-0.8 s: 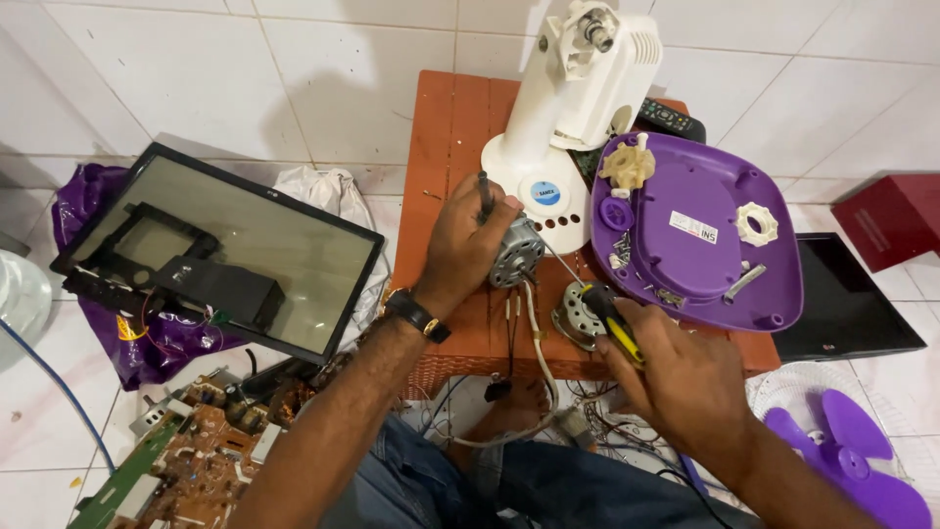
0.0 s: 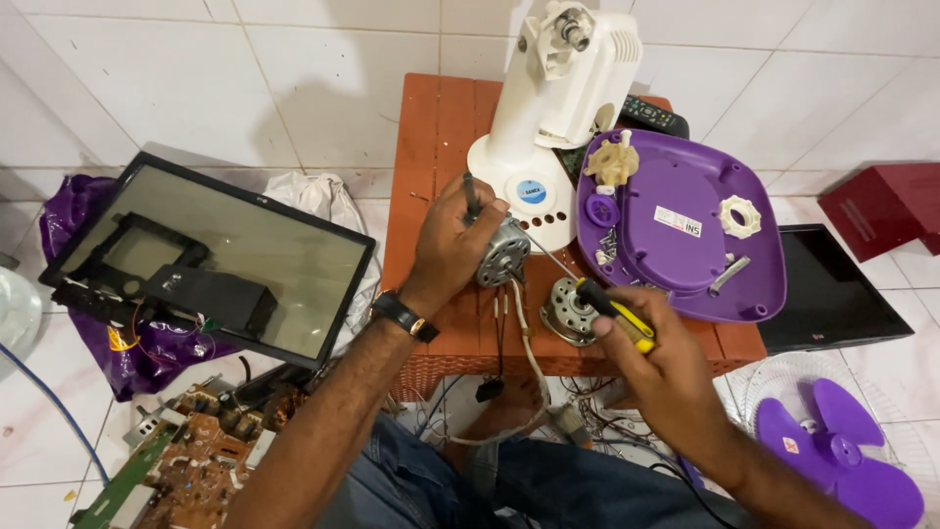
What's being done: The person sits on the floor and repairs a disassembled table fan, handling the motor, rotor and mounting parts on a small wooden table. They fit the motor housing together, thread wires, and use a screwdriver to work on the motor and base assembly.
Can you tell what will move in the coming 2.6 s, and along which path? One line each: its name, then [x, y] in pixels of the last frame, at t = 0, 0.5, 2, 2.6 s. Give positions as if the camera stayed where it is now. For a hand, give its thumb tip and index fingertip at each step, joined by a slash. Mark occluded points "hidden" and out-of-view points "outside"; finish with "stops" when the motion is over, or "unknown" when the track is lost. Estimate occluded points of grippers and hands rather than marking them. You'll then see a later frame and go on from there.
yellow and black screwdriver: [590, 291] [586, 292] [641, 294] [686, 271]
silver fan motor with shaft and wires: [501, 250] [501, 253] [490, 245] [535, 247]
left hand: [500, 207]/[497, 214] [506, 210]/[501, 226] [469, 215]/[473, 223] [571, 269]/[576, 246]
right hand: [600, 333]/[603, 300] [597, 321]/[609, 307] [661, 326]/[644, 324] [725, 286]/[680, 273]

